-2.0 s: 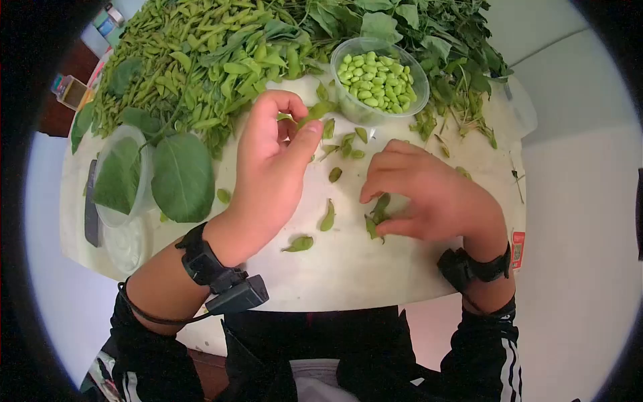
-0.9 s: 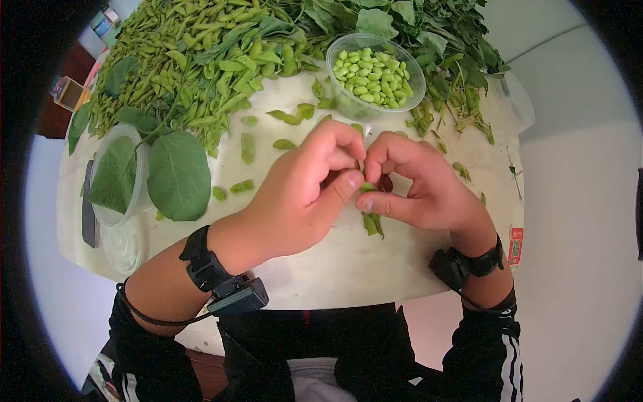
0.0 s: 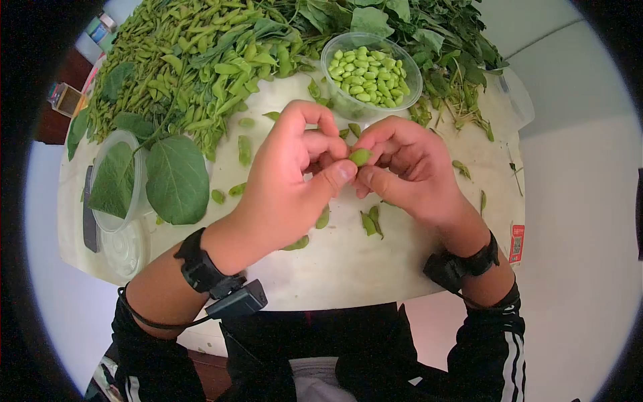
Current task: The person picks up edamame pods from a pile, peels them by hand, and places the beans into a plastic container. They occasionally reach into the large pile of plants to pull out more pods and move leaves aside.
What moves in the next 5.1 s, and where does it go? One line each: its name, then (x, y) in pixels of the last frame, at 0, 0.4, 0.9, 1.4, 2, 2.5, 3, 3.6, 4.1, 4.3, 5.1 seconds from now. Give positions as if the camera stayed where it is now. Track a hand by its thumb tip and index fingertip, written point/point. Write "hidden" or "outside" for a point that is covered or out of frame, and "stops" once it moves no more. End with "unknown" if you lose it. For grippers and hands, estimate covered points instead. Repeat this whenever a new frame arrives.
short green edamame pod: (360, 157) (368, 168) (369, 171) (367, 168) (367, 169) (365, 169) (359, 172) (357, 180) (355, 164) (357, 157) (359, 163)
left hand: (351, 166)/(334, 132) (355, 169)/(339, 140) (359, 176)/(345, 144) (354, 173)/(342, 143) (360, 171)/(342, 142) (358, 177)/(348, 153) (355, 177)/(341, 170) (343, 181)/(338, 175) (344, 153)/(350, 148) (341, 150)/(346, 141) (351, 168)/(354, 147)
right hand: (362, 176)/(358, 150) (366, 183)/(359, 161) (368, 184)/(367, 168) (362, 181)/(366, 165) (365, 182)/(367, 166) (364, 183)/(366, 169) (357, 183)/(360, 172) (358, 183)/(360, 171) (357, 172)/(358, 161) (357, 167)/(357, 156) (362, 174)/(359, 165)

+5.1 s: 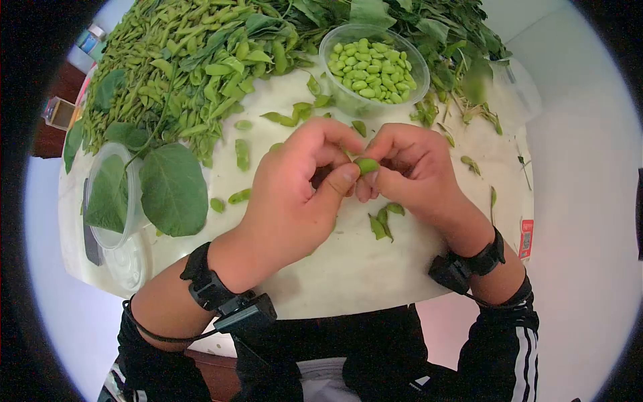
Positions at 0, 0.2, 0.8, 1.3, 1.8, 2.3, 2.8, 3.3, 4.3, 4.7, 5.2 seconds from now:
short green edamame pod: (366, 165) (368, 166) (368, 172) (369, 168) (367, 177) (361, 171) (359, 153) (361, 195) hidden hidden hidden
dark green edamame pod: (384, 219) (384, 219) (384, 219) (384, 219) (384, 219) (384, 219) (384, 219) (384, 219) (384, 219) (385, 209) (381, 178)
left hand: (357, 171)/(359, 148) (360, 174)/(357, 153) (364, 173)/(349, 170) (365, 158)/(349, 164) (361, 162)/(349, 170) (351, 144)/(354, 157) (357, 160)/(352, 155) (365, 171)/(343, 126) (317, 123)/(303, 65) (316, 119)/(300, 80) (371, 179)/(371, 169)
right hand: (369, 177)/(366, 167) (366, 174)/(367, 167) (362, 183)/(371, 180) (365, 180)/(370, 174) (363, 184)/(376, 181) (371, 172)/(377, 173) (352, 191)/(368, 176) (362, 188)/(369, 208) (437, 194)/(431, 176) (406, 223)/(416, 201) (388, 193)/(390, 189)

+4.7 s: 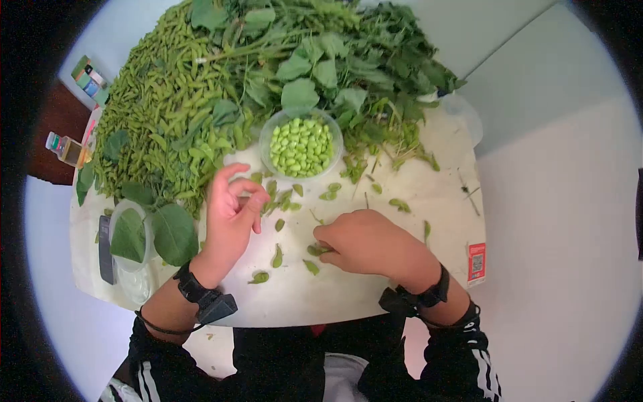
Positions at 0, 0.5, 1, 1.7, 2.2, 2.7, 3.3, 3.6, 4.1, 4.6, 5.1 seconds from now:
dark green edamame pod: (316, 249) (304, 229) (289, 225) (291, 222) hidden hidden hidden hidden hidden hidden hidden
handful of edamame pods: hidden hidden hidden hidden hidden hidden hidden (140, 127) (143, 85) (218, 183) (300, 271)
left hand: (258, 194)/(247, 167) (289, 234)/(292, 226) (281, 221)/(285, 212) (286, 225)/(295, 215) (279, 221)/(287, 214) (271, 219)/(268, 203) (258, 217)/(252, 188) (252, 218)/(252, 191) (262, 215)/(262, 201) (251, 197)/(248, 187) (262, 210)/(266, 194)
right hand: (328, 259)/(336, 243) (304, 241)/(310, 237) (274, 246)/(281, 235) (281, 247)/(289, 246) (298, 234)/(296, 238) (274, 251)/(288, 254) (145, 133)/(131, 94) (167, 140)/(149, 114) (163, 93)/(161, 78) (240, 153)/(243, 127) (358, 247)/(352, 216)

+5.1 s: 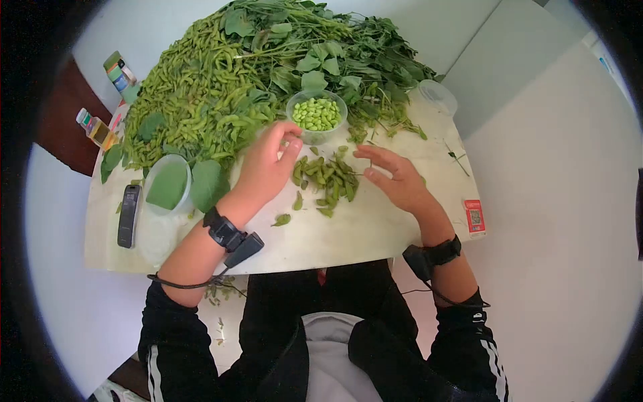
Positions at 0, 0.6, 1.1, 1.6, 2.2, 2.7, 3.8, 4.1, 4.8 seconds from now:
green edamame pod: hidden hidden (323, 164) (323, 148) (313, 151) (314, 161) (304, 164) (307, 154) hidden
left hand: (294, 140)/(297, 131) (294, 144)/(286, 118) (294, 149)/(284, 124) (301, 156)/(297, 134) (303, 160)/(301, 141) (305, 166)/(311, 150) (303, 159)/(307, 155) (300, 146)/(302, 143) (294, 140)/(301, 144)
right hand: (366, 173)/(360, 150) (318, 174)/(312, 157) (317, 177)/(316, 166) (319, 158)/(316, 142) (313, 159)/(323, 161) (315, 167)/(321, 167) (314, 172)/(322, 171) (319, 164)/(323, 158) (310, 173)/(316, 165)

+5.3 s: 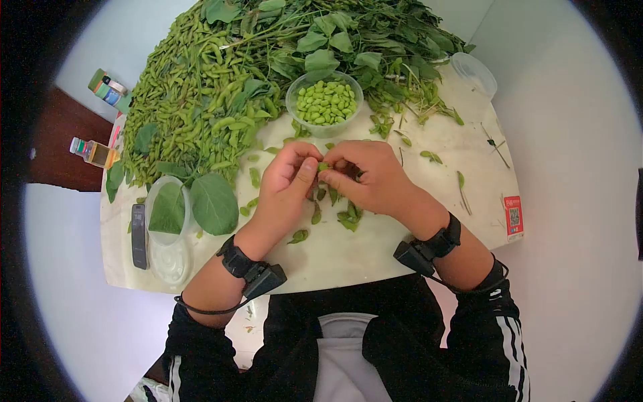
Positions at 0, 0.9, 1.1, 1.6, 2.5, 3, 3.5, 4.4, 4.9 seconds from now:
plump green edamame pod: (323, 166) (324, 157) (327, 162) (322, 159) (332, 178) (325, 168) (324, 169) (330, 176) (336, 186)
left hand: (313, 159)/(319, 155) (316, 160)/(314, 151) (319, 165)/(321, 160) (316, 160)/(311, 153) (327, 174)/(316, 164) (324, 169)/(319, 161) (320, 177)/(312, 169) (330, 188)/(323, 172) (333, 197)/(330, 180)
right hand: (325, 176)/(332, 168) (324, 168)/(329, 164) (326, 171)/(336, 169) (325, 175)/(325, 170) (334, 184)/(337, 183) (328, 162)/(331, 171) (325, 171)/(333, 177) (330, 183)/(339, 182) (342, 193)/(343, 186)

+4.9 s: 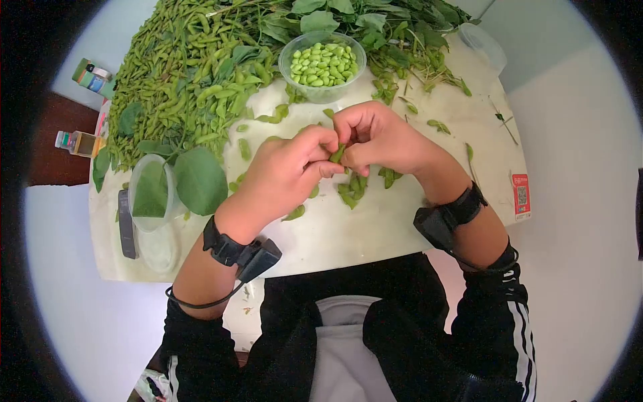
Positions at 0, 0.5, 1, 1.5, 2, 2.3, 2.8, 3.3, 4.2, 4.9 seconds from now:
plump green edamame pod: (338, 154) (339, 155) (339, 147) (318, 120) (320, 126) (320, 134) (315, 131) (312, 128) (332, 148) (324, 146)
left hand: (333, 167)/(330, 147) (338, 165)/(333, 147) (333, 149)/(325, 139) (300, 115)/(302, 116) (306, 120)/(303, 114) (310, 126)/(303, 118) (306, 127)/(286, 122) (303, 123)/(286, 119) (329, 149)/(329, 142) (321, 134)/(317, 140)
right hand: (344, 162)/(346, 154) (341, 157)/(351, 156) (348, 155)/(365, 150) (355, 112)/(359, 119) (337, 107)/(328, 118) (326, 126)/(324, 133) (325, 126)/(325, 125) (318, 141)/(321, 136) (362, 79)/(361, 66) (327, 150)/(333, 158)

